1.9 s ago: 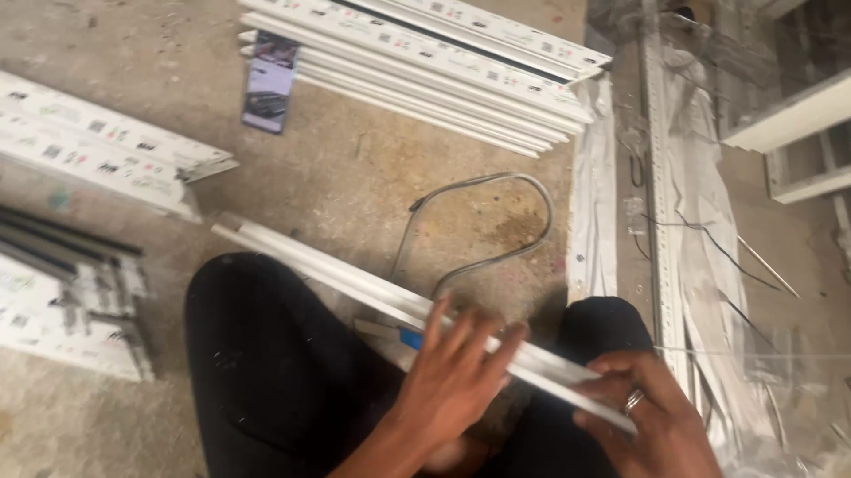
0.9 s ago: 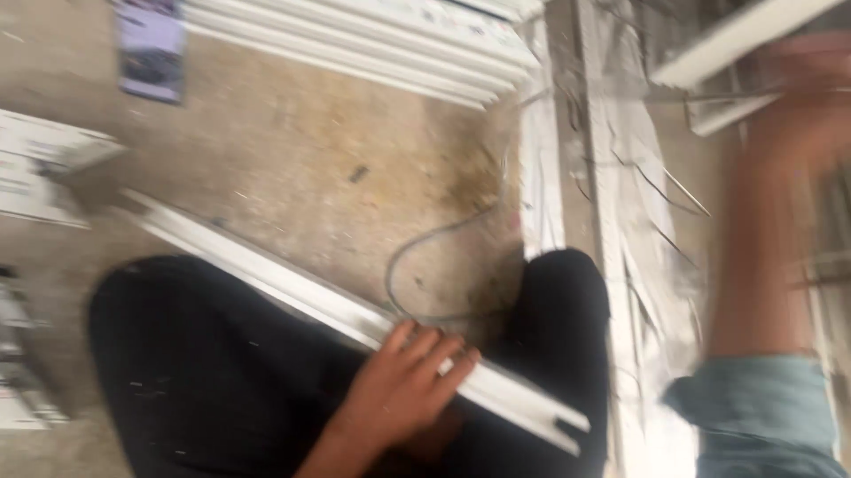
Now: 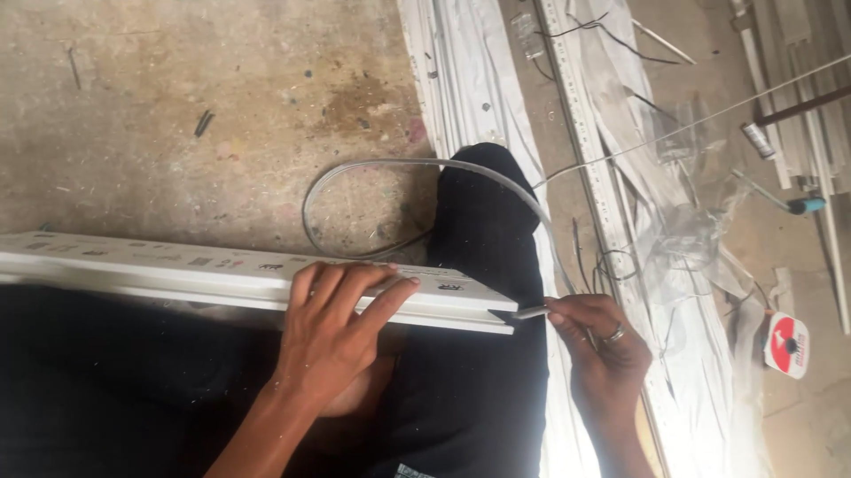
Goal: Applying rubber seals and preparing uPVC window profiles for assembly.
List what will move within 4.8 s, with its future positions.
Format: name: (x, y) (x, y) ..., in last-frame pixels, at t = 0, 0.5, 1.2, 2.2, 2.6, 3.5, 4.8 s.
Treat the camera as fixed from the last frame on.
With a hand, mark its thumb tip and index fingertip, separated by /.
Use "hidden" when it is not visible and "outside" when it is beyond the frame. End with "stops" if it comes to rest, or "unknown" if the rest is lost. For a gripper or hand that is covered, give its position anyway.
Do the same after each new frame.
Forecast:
white uPVC window profile: (226, 276) (229, 281) (230, 283) (183, 275) (150, 277) (50, 370) hidden
long grey seal strip: (399, 162) (396, 162) (392, 164) (371, 152) (403, 146) (514, 225) (433, 107)
left hand: (366, 304)/(408, 280) (364, 302)/(410, 280) (363, 303)/(410, 279) (239, 300)/(256, 239) (139, 297)/(170, 221) (23, 420)/outside unknown
right hand: (549, 319)/(548, 307) (548, 322)/(549, 310) (541, 323)/(543, 310) (528, 326)/(536, 306) (559, 309)/(566, 301) (299, 374)/(285, 346) (315, 288)/(274, 266)

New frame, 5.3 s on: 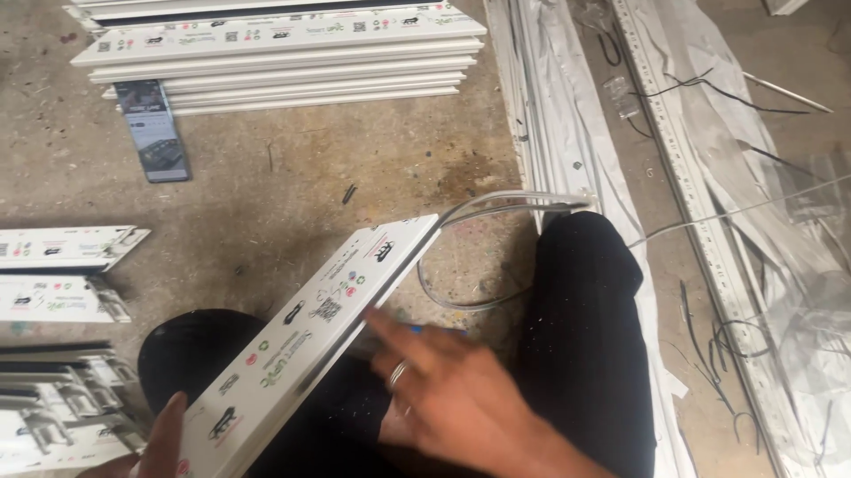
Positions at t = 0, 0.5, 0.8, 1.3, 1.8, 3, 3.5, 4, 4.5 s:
white uPVC window profile: hidden hidden outside (173, 437) (184, 449) (283, 447) (364, 460) (357, 423) (410, 438)
long grey seal strip: (545, 198) (497, 171) (468, 194) (362, 351) (385, 353) (382, 236) (430, 185) (398, 155) (428, 184)
blue utility knife: (415, 329) (415, 329) (415, 329) (415, 329) (415, 329) (415, 329) (415, 329) (438, 328) (557, 289)
right hand: (408, 395)/(387, 364) (361, 410)/(343, 382) (377, 376)/(365, 346) outside/(271, 473) (331, 470)/(304, 456) (393, 328)/(382, 313) (381, 406)/(400, 356) (441, 351)/(455, 307) (568, 315)/(562, 269)

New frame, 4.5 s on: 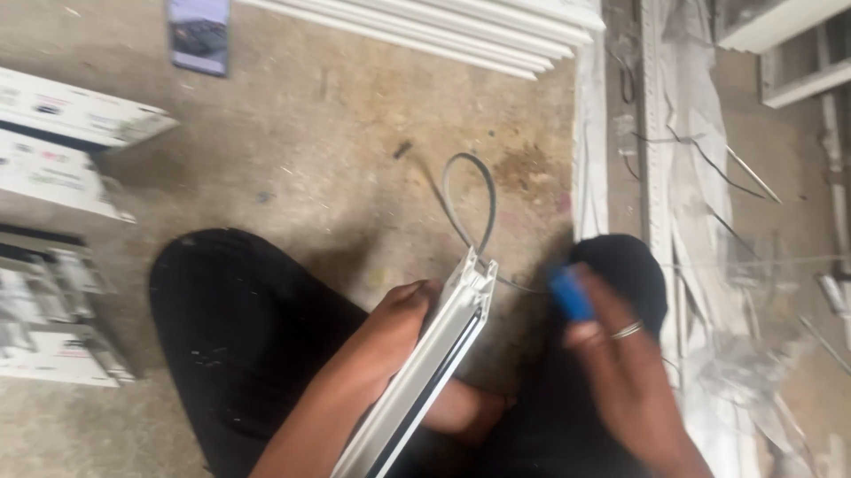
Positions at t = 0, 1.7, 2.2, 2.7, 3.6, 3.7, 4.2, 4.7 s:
white uPVC window profile: (392, 412) (360, 280) (363, 268) (385, 211) (293, 122) (351, 121) (431, 389) (416, 392)
long grey seal strip: (465, 155) (456, 179) (456, 179) (456, 179) (456, 179) (456, 179) (451, 188) (623, 196)
blue utility knife: (569, 292) (405, 294) (411, 296) (438, 264) (339, 304) (352, 312) stops
right hand: (580, 319)/(581, 274) (398, 375)/(393, 281) (397, 370)/(399, 283) (373, 362)/(444, 219) (363, 268)/(389, 259) (385, 241)/(413, 238) (551, 173)/(540, 177) outside/(828, 122)

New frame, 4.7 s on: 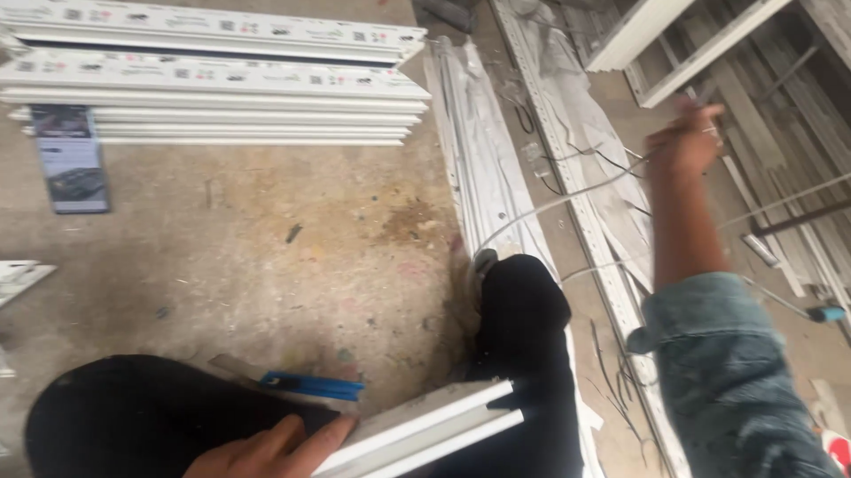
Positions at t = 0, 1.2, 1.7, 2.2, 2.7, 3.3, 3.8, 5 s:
white uPVC window profile: (386, 445) (319, 452) (378, 432) (382, 436) (389, 426) (384, 423) (376, 414) (363, 391)
long grey seal strip: (539, 210) hidden (614, 374) (608, 361) (609, 360) (610, 359) (610, 355) (648, 311)
left hand: (310, 462)/(338, 419) outside/(366, 398) (435, 467)/(446, 391) (443, 474)/(453, 393) (451, 468)/(462, 382) (445, 460)/(460, 378) (444, 452)/(460, 370) (359, 412)/(375, 345)

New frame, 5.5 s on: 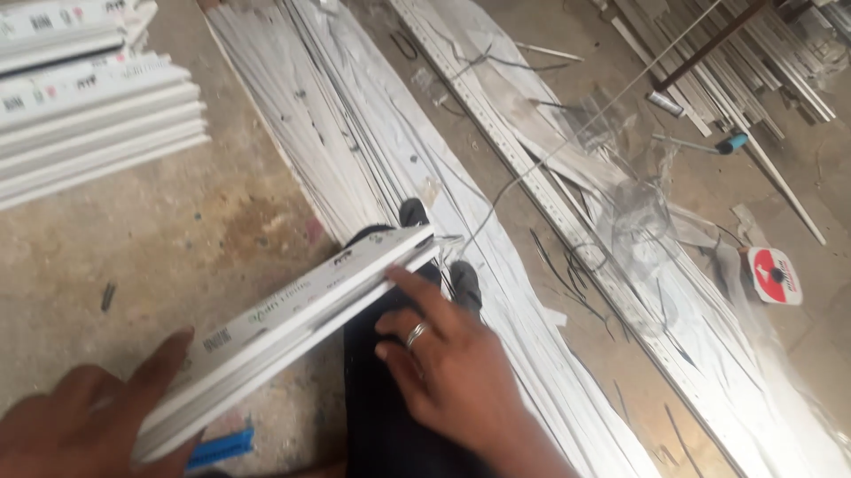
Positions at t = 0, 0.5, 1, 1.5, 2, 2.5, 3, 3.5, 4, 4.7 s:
white uPVC window profile: (199, 398) (195, 397) (197, 395) outside (133, 411) outside (97, 438) (69, 452) (91, 445) outside
long grey seal strip: (459, 250) (474, 226) (453, 204) (375, 246) (366, 250) (341, 262) (310, 286) (273, 311) (303, 298) hidden
left hand: (182, 440)/(181, 341) (193, 435)/(174, 342) (182, 432)/(176, 354) (124, 466)/(114, 354) (185, 411)/(180, 325) outside/(90, 377) (137, 426)/(123, 355) (142, 436)/(124, 363) (147, 439)/(138, 361) (170, 458)/(137, 371)
right hand: (385, 350)/(390, 331) (328, 414)/(348, 391) (214, 448)/(207, 395) (282, 400)/(285, 366) (255, 474)/(265, 419) (269, 414)/(278, 386) (282, 410)/(297, 375) (236, 468)/(252, 425) (264, 441)/(279, 403) (293, 375)/(298, 339)

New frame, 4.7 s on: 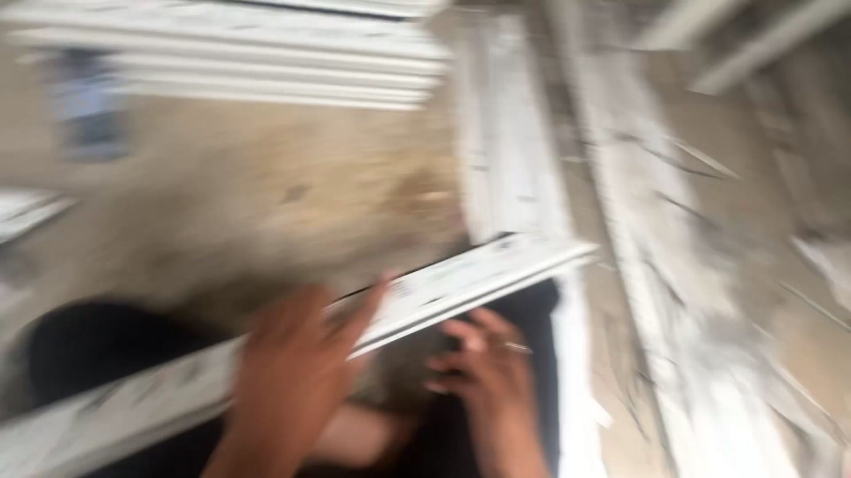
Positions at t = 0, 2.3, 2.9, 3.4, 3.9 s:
white uPVC window profile: (266, 369) hidden (221, 376) (230, 398) (297, 411)
long grey seal strip: hidden (302, 244) (311, 135) (303, 157) (352, 175)
blue utility knife: (340, 349) (340, 349) (329, 337) (446, 331) (476, 304)
right hand: (481, 336)/(479, 311) (379, 350)/(399, 348) (324, 360)/(328, 331) (431, 351)/(427, 336) (457, 330)/(451, 270)

